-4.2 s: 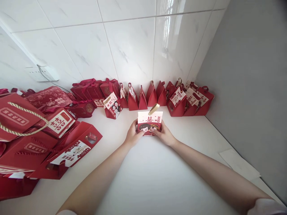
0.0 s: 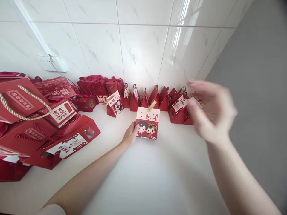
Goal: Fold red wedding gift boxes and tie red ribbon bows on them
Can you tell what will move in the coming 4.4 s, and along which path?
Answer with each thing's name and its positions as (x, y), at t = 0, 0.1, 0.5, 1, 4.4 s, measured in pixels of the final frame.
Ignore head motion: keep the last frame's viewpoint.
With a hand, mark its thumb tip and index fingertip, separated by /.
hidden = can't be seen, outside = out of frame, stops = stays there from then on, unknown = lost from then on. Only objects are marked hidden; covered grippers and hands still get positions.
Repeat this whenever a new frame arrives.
small red gift box with cartoon couple and gold ribbon: (147, 124) (147, 125) (140, 122) (142, 124) (151, 135)
left hand: (138, 124)/(139, 122) (137, 124)/(139, 122) (132, 122)/(133, 119) (130, 119)/(139, 125) (148, 142)/(147, 128)
right hand: (177, 104)/(173, 92) (171, 105)/(168, 93) (148, 127)/(151, 119) (146, 132)/(146, 122) (178, 114)/(176, 122)

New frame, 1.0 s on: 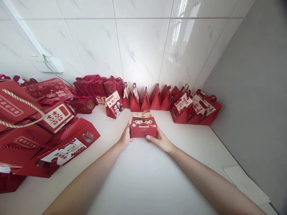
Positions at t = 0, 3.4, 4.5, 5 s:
small red gift box with cartoon couple and gold ribbon: (143, 125) (154, 138) (143, 125) (142, 120)
left hand: (131, 121)/(141, 127) (151, 146)/(149, 130) (129, 121)/(145, 125) (134, 123)/(134, 117)
right hand: (149, 135)/(148, 124) (188, 118)/(185, 125) (162, 106)/(156, 114) (145, 130)/(144, 115)

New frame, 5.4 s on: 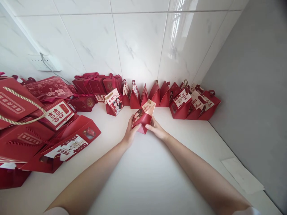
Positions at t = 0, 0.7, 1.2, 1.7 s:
left hand: (139, 123)/(133, 114) (131, 118)/(132, 114) (133, 119)/(137, 114) (135, 121)/(132, 114)
right hand: (145, 125)/(144, 112) (152, 115)/(145, 112) (151, 118)/(146, 119) (152, 119)/(148, 115)

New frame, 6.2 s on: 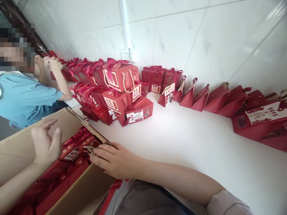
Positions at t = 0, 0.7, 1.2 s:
tall red gift box with white label and clear window: (137, 113) (139, 109) (152, 114)
right hand: (102, 170)/(93, 160) (173, 154)/(169, 148) (181, 143)/(178, 137)

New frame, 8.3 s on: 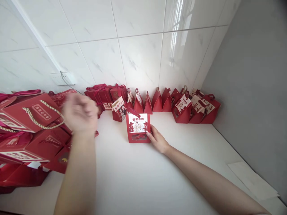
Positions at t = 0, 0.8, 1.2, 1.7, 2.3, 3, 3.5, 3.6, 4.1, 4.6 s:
tall red gift box with white label and clear window: (139, 127) (142, 124) (143, 124) (143, 124) (143, 124) (148, 121) (148, 117) (148, 118) (145, 122) (144, 122)
left hand: (74, 96)/(92, 99) (134, 124)/(137, 120) (136, 125)/(138, 122) (135, 125)/(137, 121) (135, 125)/(136, 120) (137, 131)/(140, 123) (139, 127)/(136, 119) (138, 126)/(134, 119) (139, 128)/(141, 121) (137, 127)/(144, 124)
right hand: (147, 132)/(147, 123) (145, 141)/(150, 119) (146, 138)/(151, 119) (152, 128)/(151, 119) (151, 128)/(151, 121) (158, 129)/(158, 118) (160, 122)/(157, 118) (156, 125)/(156, 118) (149, 136)/(150, 119) (150, 136)/(151, 120)

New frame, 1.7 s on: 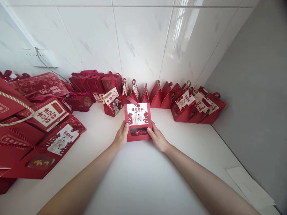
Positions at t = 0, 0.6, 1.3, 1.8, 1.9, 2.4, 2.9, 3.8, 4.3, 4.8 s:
tall red gift box with white label and clear window: (138, 122) (138, 122) (144, 120) (144, 115) (144, 115) (140, 121) (139, 121) (135, 114) (138, 116) (139, 117)
left hand: (128, 123)/(132, 118) (129, 123)/(131, 117) (131, 131)/(135, 121) (133, 126)/(130, 115) (132, 125)/(128, 115) (133, 127)/(136, 118) (131, 126)/(139, 122) (124, 121)/(131, 117) (122, 125)/(135, 122) (134, 128)/(132, 119)
right hand: (148, 128)/(148, 117) (148, 128)/(147, 119) (157, 131)/(156, 117) (159, 121)/(155, 116) (153, 125)/(153, 116) (145, 138)/(147, 117) (146, 138)/(147, 118) (143, 138)/(146, 121) (145, 132)/(146, 120) (148, 130)/(150, 121)

